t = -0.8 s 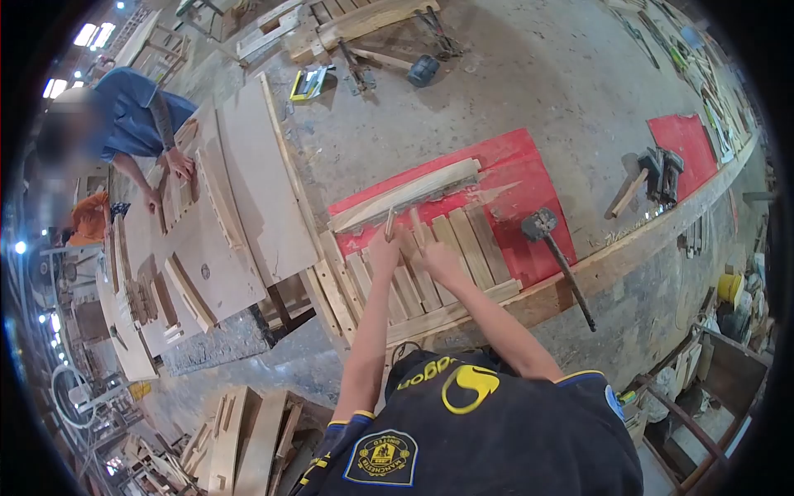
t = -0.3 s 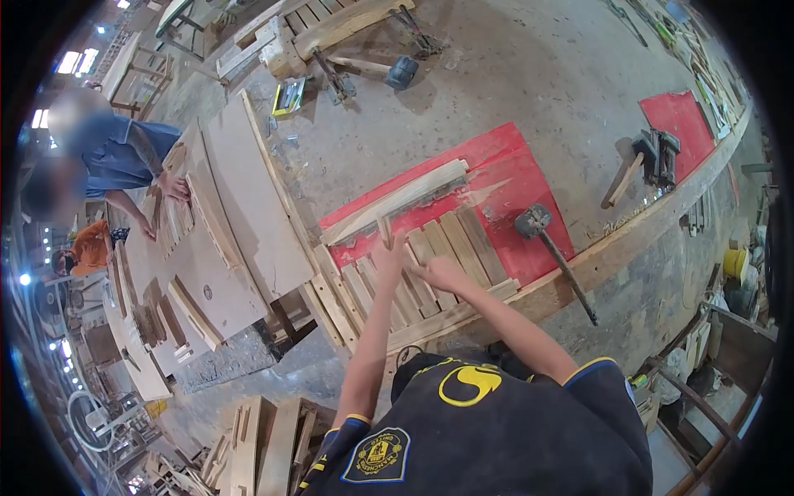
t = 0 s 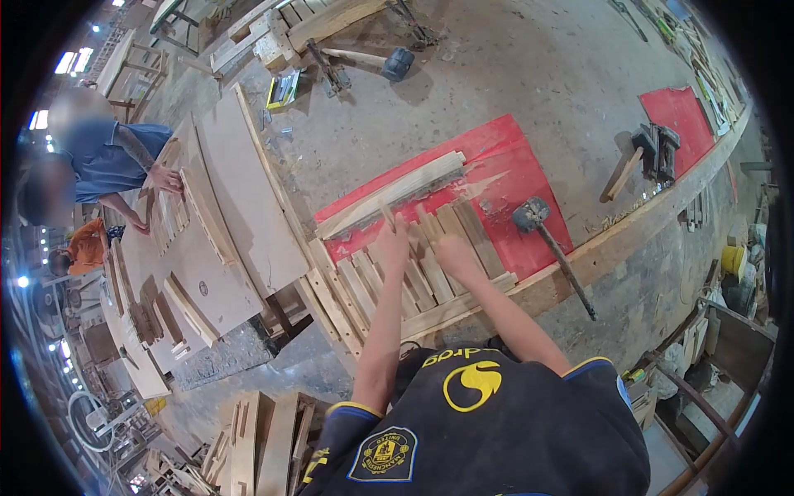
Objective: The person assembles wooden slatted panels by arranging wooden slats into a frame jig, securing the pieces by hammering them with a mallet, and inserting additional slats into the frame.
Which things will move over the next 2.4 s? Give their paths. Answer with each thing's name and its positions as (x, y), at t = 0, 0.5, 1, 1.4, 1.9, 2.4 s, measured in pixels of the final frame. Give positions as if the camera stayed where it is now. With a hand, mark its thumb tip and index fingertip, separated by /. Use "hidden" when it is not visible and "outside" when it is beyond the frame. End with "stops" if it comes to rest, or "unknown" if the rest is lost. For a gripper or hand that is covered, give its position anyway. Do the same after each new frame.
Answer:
short thin wooden stick: (388, 219) (403, 220) (426, 217) (409, 219) stops
narrow wooden strip: (429, 228) (430, 247) (445, 238) (450, 238) (460, 215) (466, 233)
left hand: (406, 216)/(407, 223) (415, 224)/(414, 220) (429, 218)/(427, 215) (423, 221)/(426, 224) (453, 218)/(442, 199) (415, 210)/(412, 199)
right hand: (433, 247)/(439, 244) (435, 261)/(440, 259) (454, 257)/(456, 256) (457, 261)/(460, 260) (472, 242)/(475, 239) (474, 259)/(479, 257)

